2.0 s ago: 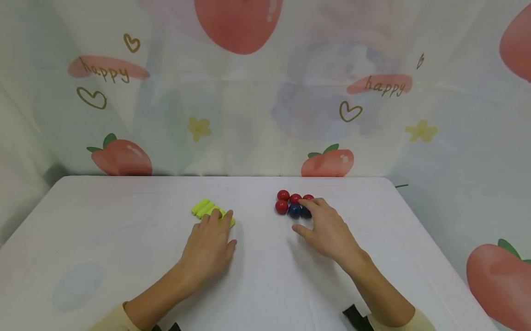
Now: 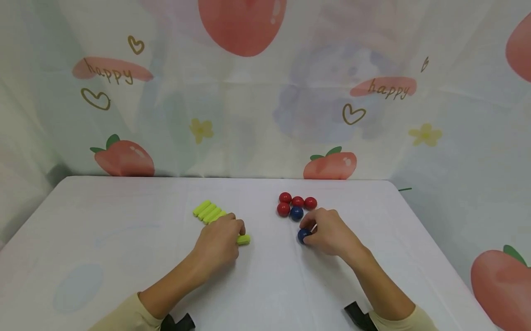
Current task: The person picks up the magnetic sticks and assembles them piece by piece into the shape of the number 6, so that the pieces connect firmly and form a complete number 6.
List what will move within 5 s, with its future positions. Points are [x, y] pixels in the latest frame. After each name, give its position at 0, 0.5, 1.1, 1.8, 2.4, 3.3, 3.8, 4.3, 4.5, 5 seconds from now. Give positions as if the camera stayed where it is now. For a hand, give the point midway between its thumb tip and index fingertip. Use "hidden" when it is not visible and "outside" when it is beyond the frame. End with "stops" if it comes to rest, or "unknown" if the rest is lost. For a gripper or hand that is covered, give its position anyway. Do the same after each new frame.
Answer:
blue magnetic ball: [304, 236] [293, 237] [277, 236] stops
lime green magnetic stick: [240, 240] [251, 239] [257, 237] stops
left hand: [246, 240] [256, 240] [265, 237] [267, 236] [266, 234] [238, 216] [241, 216] [269, 208] [281, 205] [291, 210]
right hand: [310, 235] [300, 236] [284, 235] stops

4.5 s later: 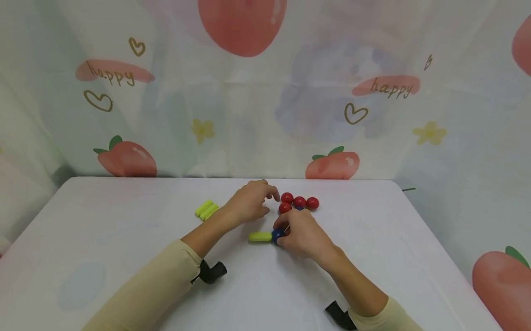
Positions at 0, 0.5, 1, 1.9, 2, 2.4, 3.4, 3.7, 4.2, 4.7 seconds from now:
red magnetic ball: [285, 209] [284, 209] [280, 210] [263, 213] [260, 214] [249, 218] [240, 234] stops
left hand: [283, 205] [293, 210] [291, 214] [277, 214] [273, 214] [264, 220] [255, 237] [256, 237] [256, 237] [251, 234]

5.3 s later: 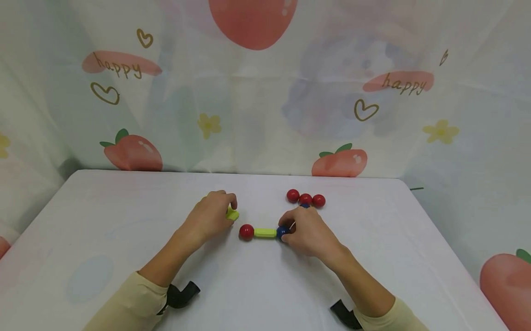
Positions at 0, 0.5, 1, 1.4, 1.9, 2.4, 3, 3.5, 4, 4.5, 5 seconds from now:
lime green magnetic stick: [231, 216] [232, 217] [234, 217] [233, 218] [235, 231] [240, 247] [245, 254] stops
left hand: [243, 216] [244, 217] [243, 217] [244, 220] [246, 231] [252, 243] [256, 249] stops

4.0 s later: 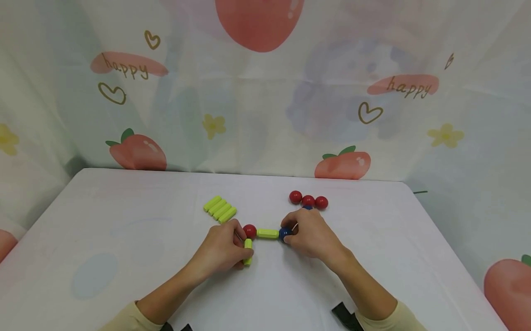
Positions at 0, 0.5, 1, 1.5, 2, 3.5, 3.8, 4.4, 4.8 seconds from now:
red magnetic ball: [295, 197] [295, 197] [295, 197] [295, 197] [295, 197] [292, 200] [288, 200] [281, 202] [276, 201]
left hand: [258, 247] [258, 247] [258, 249] [249, 237] [246, 217] [304, 200] [299, 202] [294, 204] [289, 203]

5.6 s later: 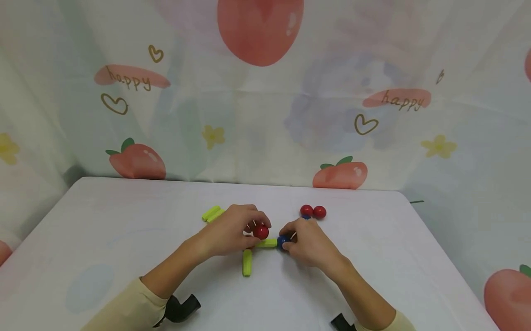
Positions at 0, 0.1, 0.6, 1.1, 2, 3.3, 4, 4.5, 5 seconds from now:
red magnetic ball: [261, 232] [260, 236] [253, 263] [249, 279] stops
left hand: [274, 235] [273, 239] [267, 266] [263, 281] [259, 285] [257, 279] [242, 228] [239, 225] [242, 233]

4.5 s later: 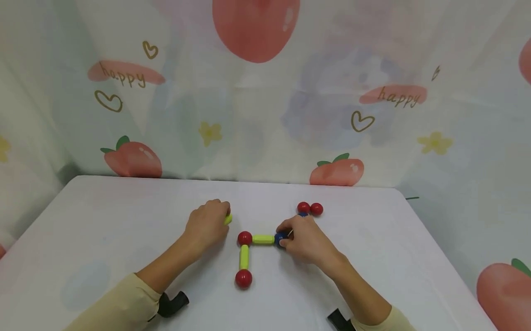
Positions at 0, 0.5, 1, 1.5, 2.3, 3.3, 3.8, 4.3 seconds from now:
lime green magnetic stick: [227, 220] [231, 228] [228, 236] [240, 265] [246, 305] stops
left hand: [236, 223] [239, 231] [241, 237] [253, 262] [255, 296] [253, 296] [249, 279] [251, 234]

